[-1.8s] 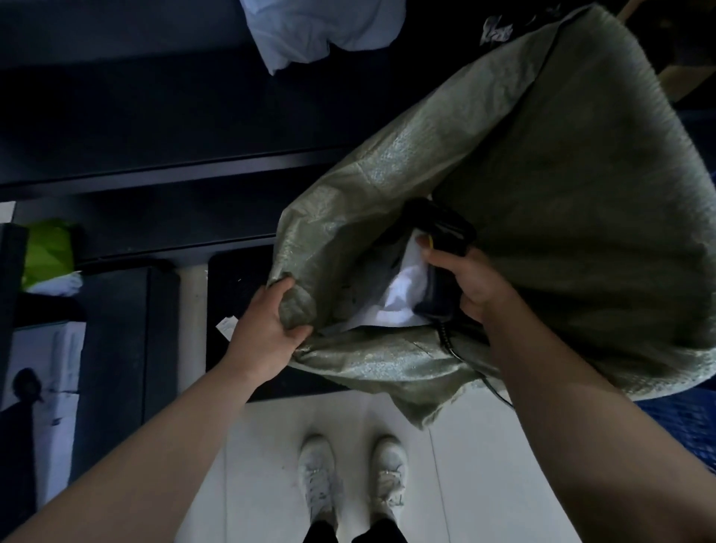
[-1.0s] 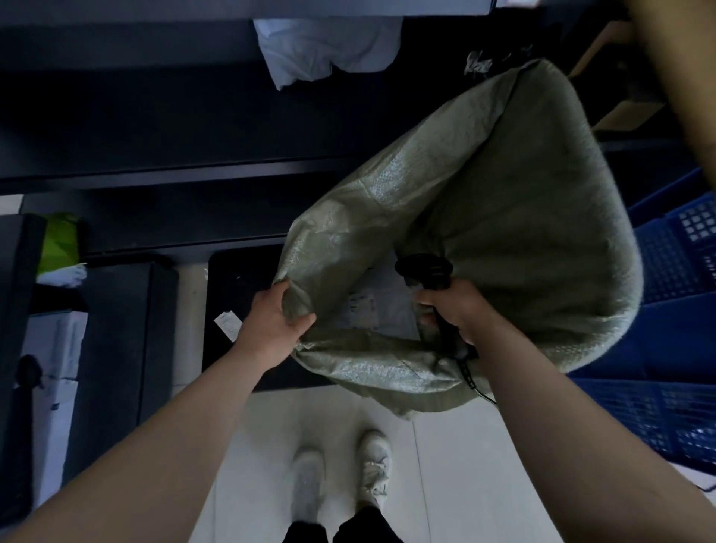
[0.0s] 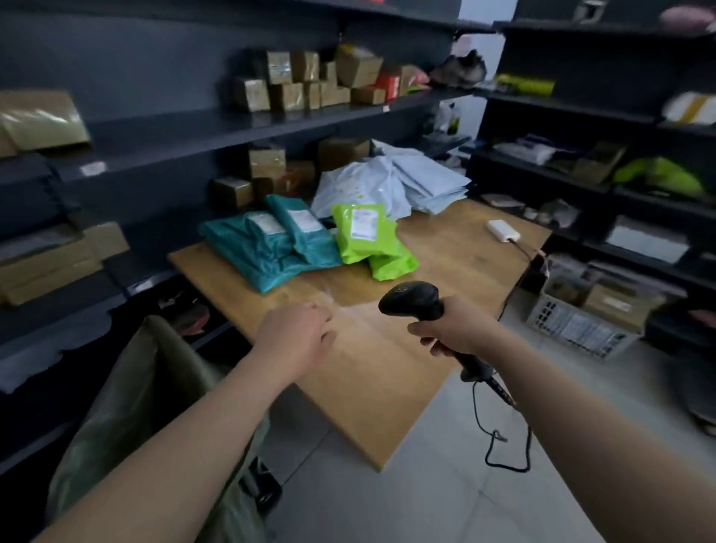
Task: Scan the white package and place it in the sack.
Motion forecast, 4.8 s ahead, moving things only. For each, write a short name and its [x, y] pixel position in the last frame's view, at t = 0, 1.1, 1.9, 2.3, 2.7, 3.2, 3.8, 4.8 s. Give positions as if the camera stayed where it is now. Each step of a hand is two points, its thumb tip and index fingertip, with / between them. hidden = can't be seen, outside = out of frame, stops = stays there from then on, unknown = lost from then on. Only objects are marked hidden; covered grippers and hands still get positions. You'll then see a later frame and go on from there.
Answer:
black corded barcode scanner: [434, 319] [511, 160] [456, 177] [459, 180] [462, 193] [465, 172] [467, 166] [465, 179]
white mailer package: [423, 174] [423, 174] [423, 174] [432, 197] [434, 214] [431, 214] [431, 220] [427, 211]
left hand: [335, 327]/[328, 322] [454, 168]/[445, 169] [419, 175]/[409, 176] [425, 199]/[415, 196] [427, 202]/[421, 200] [418, 205]/[419, 204] [416, 211]/[415, 209] [417, 201]/[415, 203]
right hand: [411, 329]/[419, 330] [499, 161]/[500, 166] [447, 169]/[446, 179] [450, 175]/[449, 184] [452, 189]/[452, 197] [454, 170]/[457, 176] [453, 166]/[460, 169] [454, 175]/[454, 184]

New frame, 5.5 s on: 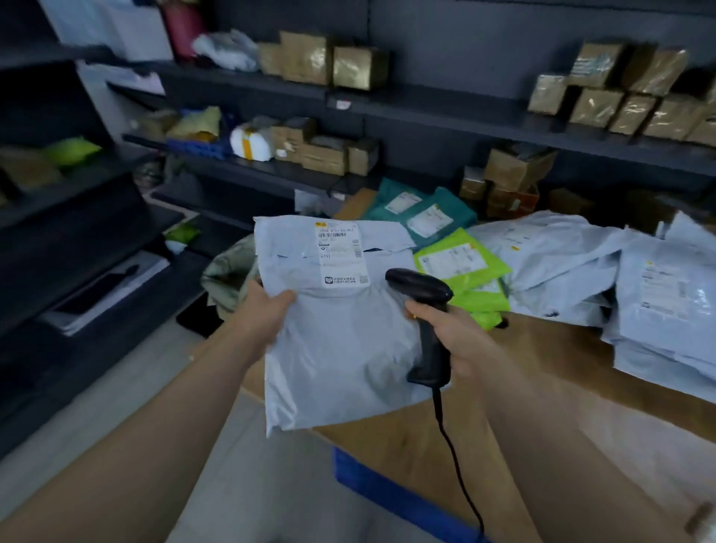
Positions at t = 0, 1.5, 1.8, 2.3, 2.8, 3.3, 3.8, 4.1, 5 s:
black corded barcode scanner: [428, 319] [223, 237] [234, 252] [256, 272] [256, 275] [279, 272] [277, 283] [271, 286] [187, 240]
green woven sack: [232, 274] [232, 274] [232, 274] [307, 272] [300, 270] [285, 263] [292, 266] [294, 270] [234, 245]
white mailer package: [339, 319] [190, 237] [209, 245] [236, 269] [226, 266] [251, 260] [261, 268] [255, 271] [153, 235]
left hand: [293, 286]/[283, 278] [172, 227]/[183, 222] [199, 237]/[212, 235] [239, 257]/[244, 258] [236, 251]/[242, 246] [214, 251]/[224, 240] [223, 258]/[232, 246] [222, 261]/[229, 248] [185, 220]/[194, 223]
right hand: [404, 303]/[404, 310] [211, 229]/[216, 238] [228, 244]/[232, 253] [251, 264]/[256, 273] [250, 267]/[254, 275] [273, 263]/[279, 273] [271, 272]/[278, 282] [261, 280]/[268, 288] [181, 244]/[177, 249]

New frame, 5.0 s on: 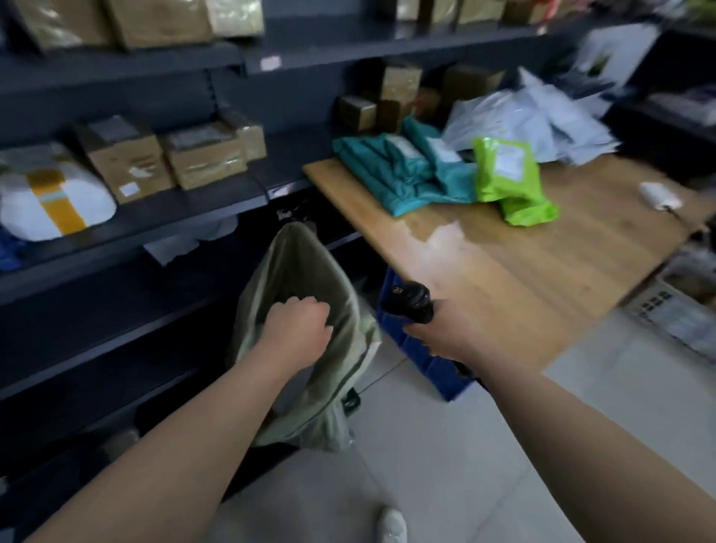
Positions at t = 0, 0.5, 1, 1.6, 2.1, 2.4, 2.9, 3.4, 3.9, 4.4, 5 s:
black corded barcode scanner: [420, 313] [681, 257] outside [680, 111] [635, 119] [621, 133] [626, 144] [651, 139] [659, 138] [638, 144] [621, 171]
white mailer package: [565, 115] [565, 115] [565, 115] [565, 115] [569, 118] [574, 156] [579, 173] [571, 175] [571, 179] [585, 160] [596, 166]
left hand: [333, 318]/[326, 316] [567, 243]/[547, 239] [634, 160]/[619, 149] [601, 114]/[591, 118] [571, 130]/[556, 125] [582, 161]/[563, 156] [585, 163]/[580, 160] [578, 170]/[571, 168] [580, 174]/[568, 174] [599, 150]/[596, 147] [637, 149]/[621, 144]
right hand: [410, 328]/[421, 334] [659, 263]/[660, 268] outside [666, 104]/[666, 110] [622, 114]/[625, 120] [611, 127]/[611, 133] [617, 141]/[612, 148] [640, 138]/[642, 143] [646, 136]/[652, 141] [628, 137]/[626, 147] [611, 166]/[615, 174]

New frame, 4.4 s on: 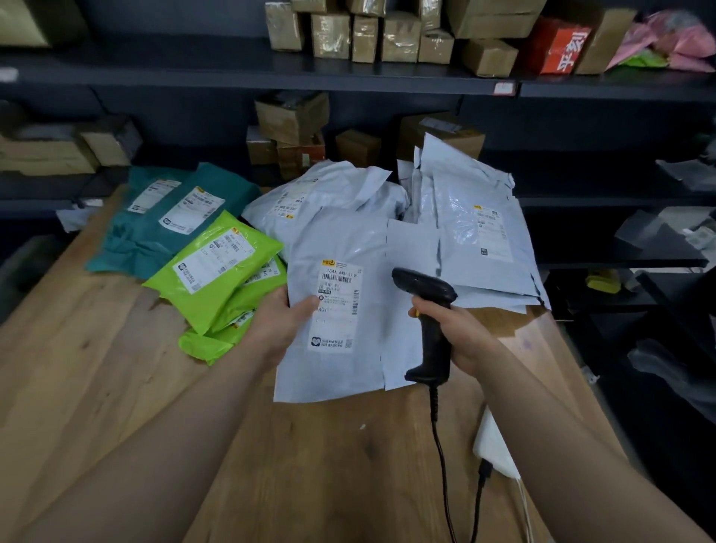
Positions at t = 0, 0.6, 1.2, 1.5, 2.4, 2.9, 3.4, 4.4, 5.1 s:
black corded barcode scanner: [432, 320] [178, 354] outside outside outside outside [8, 346] [42, 354] outside
green woven sack: [22, 269] [22, 269] [22, 269] [22, 269] [22, 269] [22, 269] [22, 269] [26, 316] outside
white mailer package: [352, 305] [61, 320] outside outside outside [33, 362] [54, 367] [59, 364] [59, 364]
left hand: [317, 299]/[319, 292] outside outside outside outside outside outside outside outside
right hand: [411, 299]/[409, 316] [159, 338]/[148, 354] outside outside outside outside [3, 338]/[8, 343] [25, 347]/[47, 352] outside

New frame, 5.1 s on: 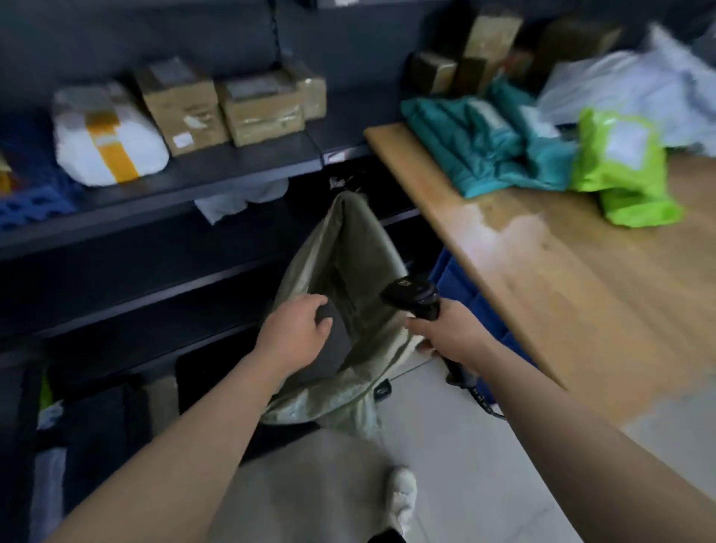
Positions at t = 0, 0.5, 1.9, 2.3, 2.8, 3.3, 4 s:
black corded barcode scanner: [425, 313] outside outside outside outside outside outside
white mailer package: [688, 78] [688, 78] [688, 78] [692, 89] [670, 121] [679, 138] [673, 151]
left hand: [330, 315]/[326, 294] [685, 247]/[663, 232] outside [706, 105]/[709, 105] [714, 120]/[684, 109] outside/[697, 108] outside/[702, 124]
right hand: [403, 321]/[409, 318] outside outside outside outside outside outside

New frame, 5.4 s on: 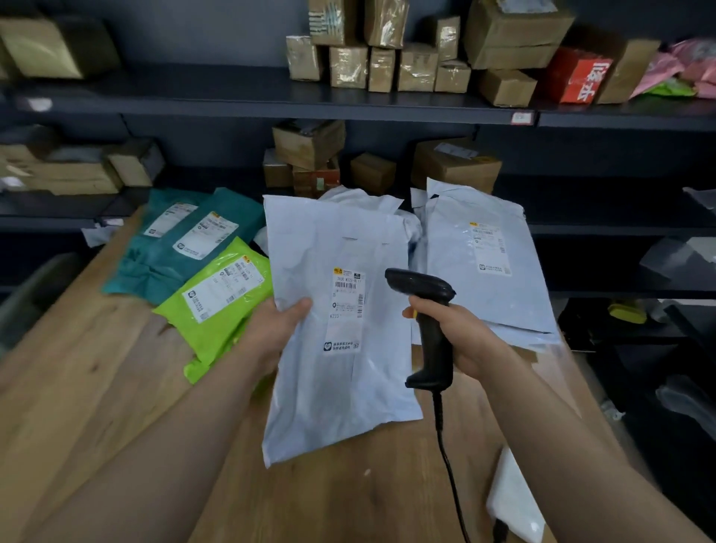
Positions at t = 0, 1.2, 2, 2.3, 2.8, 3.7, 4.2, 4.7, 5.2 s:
black corded barcode scanner: [431, 321] outside outside outside outside [43, 344] [35, 358] outside outside
green woven sack: [34, 297] [34, 297] [34, 297] [34, 297] [34, 297] [18, 322] [46, 332] outside outside
white mailer package: [339, 322] outside outside outside outside [23, 342] [23, 367] [23, 367] hidden
left hand: [309, 302]/[311, 299] outside outside outside outside outside outside outside outside
right hand: [407, 298]/[404, 315] outside outside outside outside [33, 328]/[54, 340] [22, 350]/[37, 356] outside outside

